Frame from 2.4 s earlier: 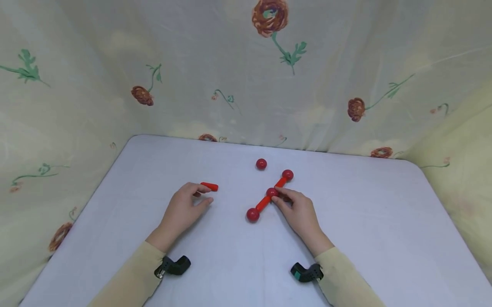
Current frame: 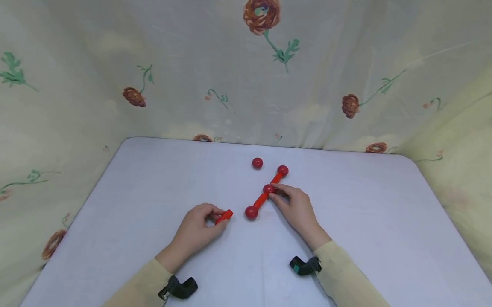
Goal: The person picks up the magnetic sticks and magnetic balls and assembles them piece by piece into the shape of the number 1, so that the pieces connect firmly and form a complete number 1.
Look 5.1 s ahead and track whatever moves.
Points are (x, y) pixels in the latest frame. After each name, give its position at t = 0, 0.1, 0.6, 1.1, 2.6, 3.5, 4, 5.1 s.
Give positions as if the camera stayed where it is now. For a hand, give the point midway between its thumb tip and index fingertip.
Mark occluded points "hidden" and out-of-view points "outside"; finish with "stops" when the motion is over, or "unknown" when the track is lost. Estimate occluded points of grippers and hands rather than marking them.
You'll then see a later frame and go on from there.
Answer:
red magnetic stick: (224, 217) (225, 218) (233, 221) (237, 223) (240, 223) stops
left hand: (232, 214) (234, 215) (241, 217) (245, 220) (247, 219) (248, 219) (248, 219) (242, 175)
right hand: (274, 188) (274, 188) (274, 189) (274, 188) (274, 188) (259, 206) stops

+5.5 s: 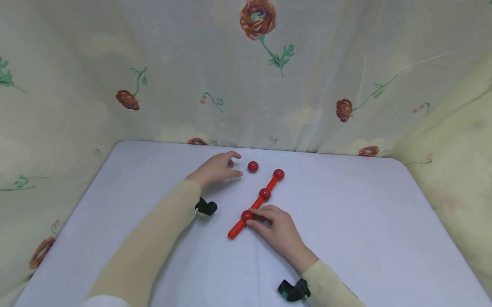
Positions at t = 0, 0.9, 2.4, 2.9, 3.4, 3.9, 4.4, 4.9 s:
red magnetic ball: (253, 167) (251, 167) (208, 205) (213, 229) (215, 231) (220, 239) (222, 241) (226, 243)
left hand: (247, 165) (258, 167) (219, 201) (222, 224) (226, 227) (230, 234) (232, 237) (235, 239)

